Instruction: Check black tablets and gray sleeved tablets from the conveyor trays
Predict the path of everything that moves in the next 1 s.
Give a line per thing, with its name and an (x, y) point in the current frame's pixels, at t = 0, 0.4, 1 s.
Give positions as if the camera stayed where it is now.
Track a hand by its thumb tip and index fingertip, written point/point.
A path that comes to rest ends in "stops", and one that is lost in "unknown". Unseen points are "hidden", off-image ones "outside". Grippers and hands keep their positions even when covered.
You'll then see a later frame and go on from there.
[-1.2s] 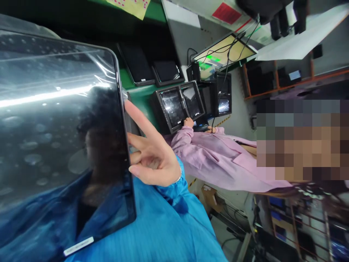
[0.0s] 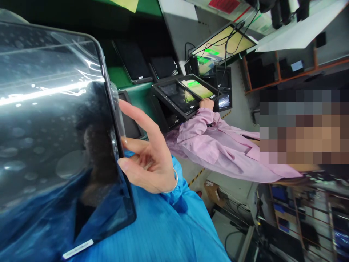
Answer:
gray tablet in clear sleeve: hidden (54, 148) (119, 138)

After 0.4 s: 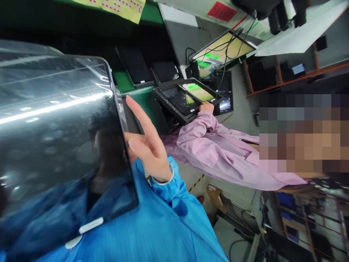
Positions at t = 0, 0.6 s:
gray tablet in clear sleeve: (63, 149) (121, 141)
right hand: (126, 138)/(128, 100) (127, 127)/(130, 115)

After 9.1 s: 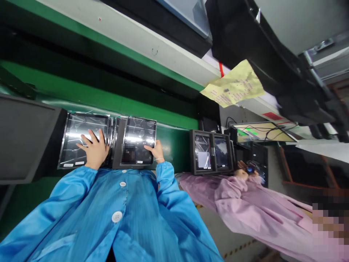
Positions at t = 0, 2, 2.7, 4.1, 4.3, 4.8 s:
sleeved gray tablet with black screen: (139, 141) (142, 155) (148, 156) (141, 151) (154, 159) (165, 165)
sleeved gray tablet with patterned screen film: (85, 140) (85, 140) (81, 140) (90, 148) (108, 155) (120, 160)
left hand: (110, 144)/(101, 130) (123, 140)/(126, 138) (109, 142)/(101, 128) (59, 148)/(53, 139) (88, 159)/(87, 152) (96, 165)/(102, 162)
right hand: (143, 146)/(153, 144) (153, 153)/(155, 148) (158, 156)/(160, 153) (154, 151)/(159, 144) (162, 160)/(168, 152) (168, 170)/(173, 155)

